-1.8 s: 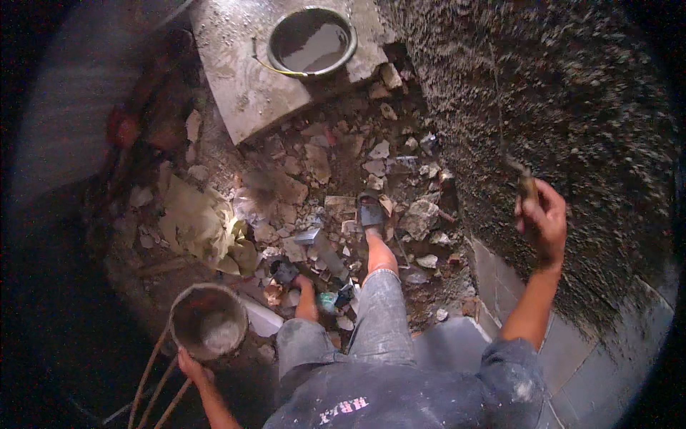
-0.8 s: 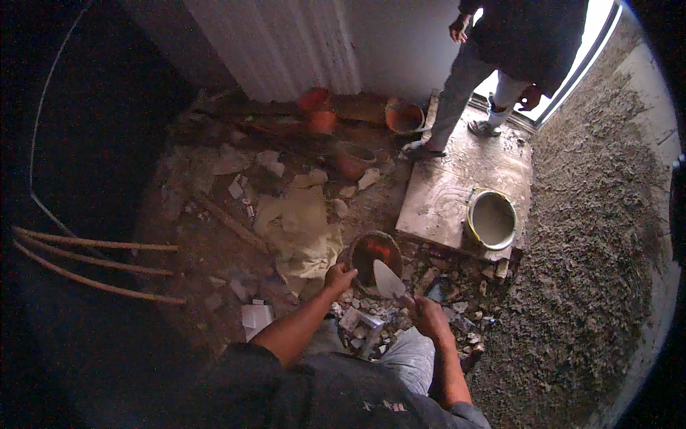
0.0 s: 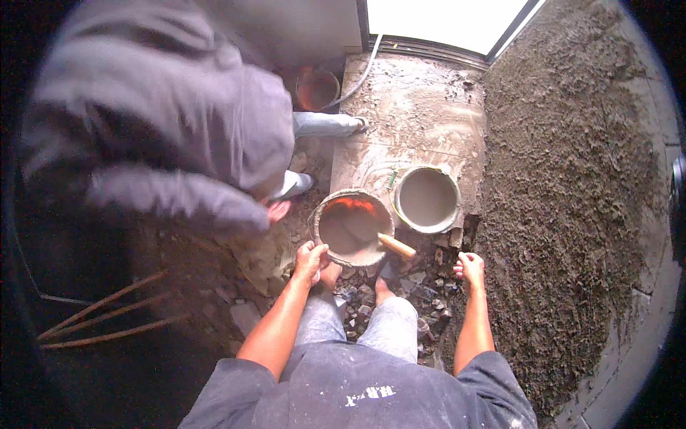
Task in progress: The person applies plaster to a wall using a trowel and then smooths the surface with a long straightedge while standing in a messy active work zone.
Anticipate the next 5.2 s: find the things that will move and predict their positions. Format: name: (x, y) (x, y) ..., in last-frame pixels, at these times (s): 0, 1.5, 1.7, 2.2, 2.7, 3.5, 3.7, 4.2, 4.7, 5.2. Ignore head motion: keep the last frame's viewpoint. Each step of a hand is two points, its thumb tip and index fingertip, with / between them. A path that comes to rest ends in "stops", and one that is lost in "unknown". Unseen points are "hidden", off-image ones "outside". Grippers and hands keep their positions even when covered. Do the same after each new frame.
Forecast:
wooden-handled trowel: (379, 239) (263, 150) (267, 141) (253, 105) (275, 101) hidden hidden hidden (288, 113) hidden
orange mortar bucket: (353, 227) (251, 170) (255, 163) (244, 127) (262, 105) (270, 120) (269, 120) (265, 129) (272, 123) (273, 125)
pale water hose: (362, 77) (362, 77) (362, 77) (375, 78) (359, 63) (359, 61) (360, 61) (363, 68) stops
left hand: (326, 246)/(321, 246) (241, 187)/(241, 190) (245, 179)/(245, 183) (236, 141)/(234, 147) (267, 117)/(262, 117) (266, 133)/(254, 135) (263, 130)/(253, 129) (265, 142)/(260, 146) (278, 140)/(276, 145) (297, 122)/(289, 122)
right hand: (459, 253)/(460, 255) (368, 105)/(372, 101) (350, 103)/(352, 99) (345, 110)/(341, 106) (316, 89)/(322, 88) (313, 82)/(320, 82) (316, 86)/(324, 84) (326, 96)/(328, 91) (327, 95)/(326, 90) (324, 89)/(327, 89)

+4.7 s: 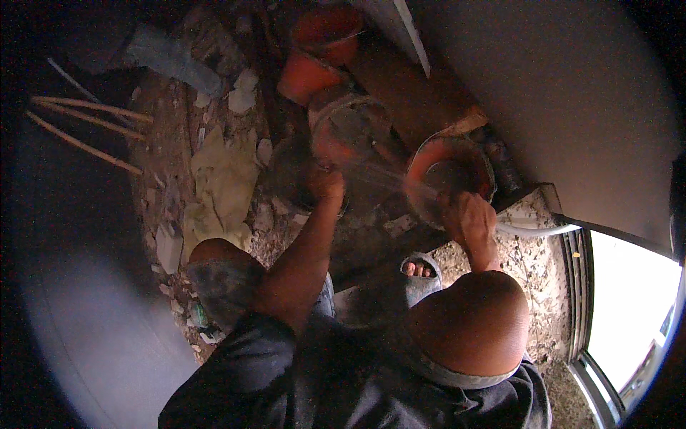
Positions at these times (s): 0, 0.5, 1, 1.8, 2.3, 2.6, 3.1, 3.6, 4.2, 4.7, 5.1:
wooden-handled trowel: (378, 148) hidden hidden (382, 155) (404, 83) (400, 110) stops
orange mortar bucket: (349, 127) (349, 129) (350, 121) (336, 127) (356, 85) (344, 100) (344, 101) (343, 88) (374, 75) (376, 84) (401, 86)
pale water hose: (533, 233) (533, 232) (544, 226) (535, 227) (537, 220) (532, 222) (536, 222) (548, 219) (540, 213) (537, 217) (540, 219)
left hand: (330, 161)/(322, 161) (380, 162)/(373, 147) (384, 123)/(382, 111) (369, 112)/(367, 101) (347, 113)/(342, 97) (327, 134)/(319, 115) (334, 102)/(322, 88) (362, 92)/(365, 70) (375, 104)/(370, 81) (386, 85)/(384, 55) (394, 113)/(395, 90)
right hand: (450, 209)/(457, 202) (458, 200)/(461, 203) (463, 168)/(471, 178) (454, 176)/(465, 183) (451, 171)/(459, 178) (447, 173)/(457, 186) (458, 164)/(464, 165) (480, 140)/(484, 153) (462, 152)/(467, 158) (456, 159)/(460, 164) (461, 166)/(461, 171)

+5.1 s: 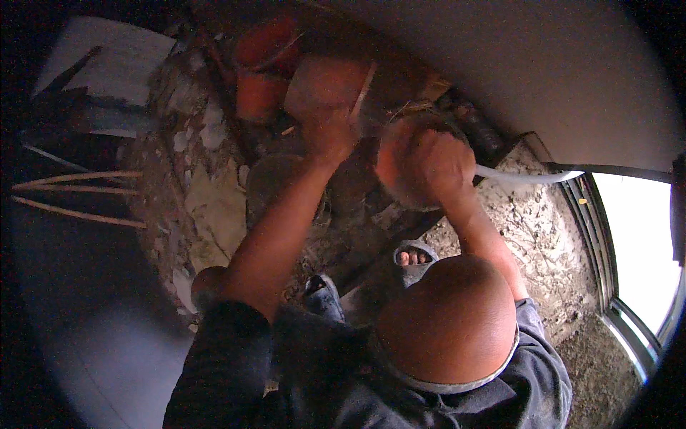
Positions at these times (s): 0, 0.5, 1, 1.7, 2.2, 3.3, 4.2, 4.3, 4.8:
orange mortar bucket: (329, 90) (313, 84) (312, 65) (303, 60) (329, 63) (320, 57) stops
orange mortar bucket: (282, 190) (282, 190) (282, 190) (282, 190) (282, 190) (243, 167) (265, 142) (269, 152) (279, 149)
pale water hose: (525, 178) (513, 172) (526, 178) (520, 177) (533, 192) (517, 183) (521, 182) (515, 178) (521, 168)
left hand: (344, 112)/(338, 90) (321, 123)/(322, 105) (341, 115)/(341, 103) (316, 93)/(325, 77) (332, 82)/(329, 81) (276, 174)/(258, 160) (295, 155)/(285, 147) (274, 150)/(265, 143) (275, 133)/(267, 134)
right hand: (422, 147)/(425, 151) (398, 140)/(408, 147) (409, 146)/(423, 158) (411, 133)/(425, 148) (429, 135)/(437, 131) (412, 164)/(430, 167) (419, 157)/(430, 158) (415, 150)/(424, 147) (417, 118)/(433, 129)

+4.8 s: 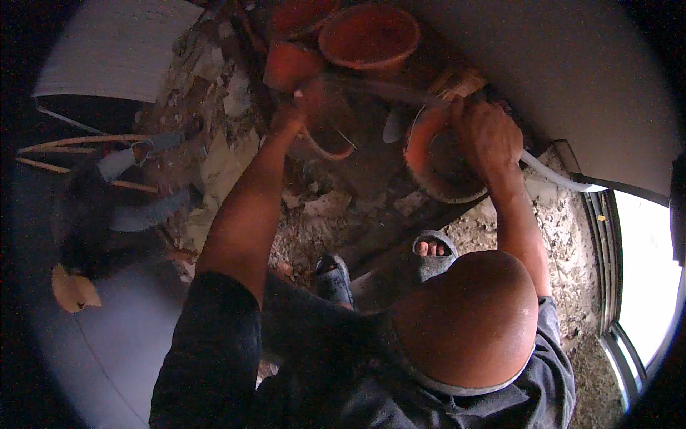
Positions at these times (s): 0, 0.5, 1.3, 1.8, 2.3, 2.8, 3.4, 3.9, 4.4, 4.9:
orange mortar bucket: (320, 118) (330, 115) (329, 111) (323, 114) (327, 112) (313, 143) (316, 133) (316, 140) (322, 138) (314, 138)
pale water hose: (557, 178) (558, 193) (568, 185) (561, 185) (565, 191) (543, 148) (566, 160) stops
left hand: (313, 104)/(304, 105) (325, 130)/(318, 102) (325, 126)/(310, 102) (308, 93)/(305, 83) (329, 119)/(322, 88) (316, 141)/(310, 126) (323, 133)/(316, 124) (318, 141)/(309, 120) (324, 138)/(315, 113) (320, 137)/(310, 106)
right hand: (465, 110)/(477, 124) (463, 153)/(472, 160) (472, 117)/(482, 124) (469, 111)/(484, 125) (474, 140)/(485, 146) (460, 70)/(464, 78) (487, 67)/(486, 80) (496, 72)/(488, 88) (509, 71)/(502, 92) (492, 66)/(486, 79)

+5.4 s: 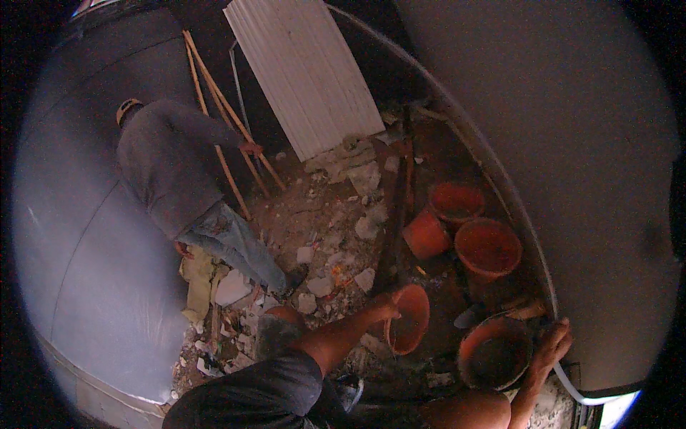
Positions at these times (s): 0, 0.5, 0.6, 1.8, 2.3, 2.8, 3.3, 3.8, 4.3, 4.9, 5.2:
orange mortar bucket: (404, 320) (406, 320) (404, 321) (403, 321) (398, 320) (449, 311) (455, 307) (457, 305) (426, 296) (401, 265) (425, 193)
pale water hose: (576, 395) (573, 395) (573, 395) (574, 395) (563, 397) (555, 393) (553, 388) (549, 394) (561, 412) outside outside
left hand: (398, 316)/(406, 290) (398, 319)/(405, 293) (398, 319)/(405, 293) (398, 318)/(406, 290) (393, 318)/(398, 303) (454, 321)/(465, 287) (477, 319)/(477, 284) (474, 337)/(488, 310) (402, 285)/(399, 279) (383, 279)/(389, 269) (429, 220)/(432, 205)
right hand: (563, 320)/(550, 329) (567, 326)/(553, 332) (566, 326)/(553, 333) (565, 320)/(553, 327) (523, 325)/(524, 329) (489, 356)/(494, 357) (486, 350)/(495, 348) (470, 363)/(474, 356) (490, 365)/(494, 354) (494, 388)/(504, 386) (498, 389)/(505, 393)

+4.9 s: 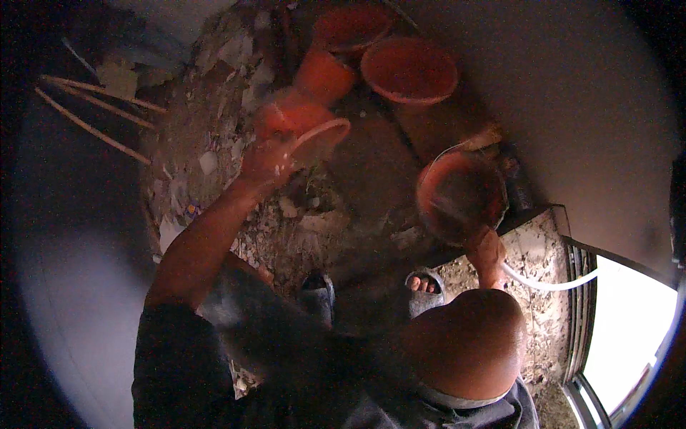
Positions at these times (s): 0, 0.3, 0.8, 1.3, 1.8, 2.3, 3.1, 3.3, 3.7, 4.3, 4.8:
orange mortar bucket: (300, 129) (282, 26) (427, 50) stops
orange plastic bucket: (325, 74) (325, 74) (325, 74) (337, 74) (344, 118) (356, 152) (346, 121) (355, 115) (351, 117) (334, 111) (329, 114)
pale water hose: (549, 286) (552, 295) (555, 297) (562, 303) (558, 291) (547, 265) (541, 244) (541, 245) (542, 250) (540, 237) (541, 228)
left hand: (288, 153)/(289, 138) (307, 60)/(304, 39) (365, 58)/(361, 60) (354, 43)/(361, 47) (341, 122)/(328, 100) (366, 168)/(356, 140) (347, 119)/(356, 98) (373, 130)/(379, 115) (347, 121)/(350, 105) (305, 116)/(301, 101) (322, 93)/(314, 78)
right hand: (469, 237)/(479, 233) (474, 237)/(482, 239) (478, 234)/(481, 238) (485, 243)/(494, 253) (483, 234)/(490, 238) (468, 224)/(475, 216) (466, 179)/(472, 195) (461, 191)/(467, 197) (469, 190)/(471, 198) (459, 180)/(465, 188) (467, 160)/(477, 170)

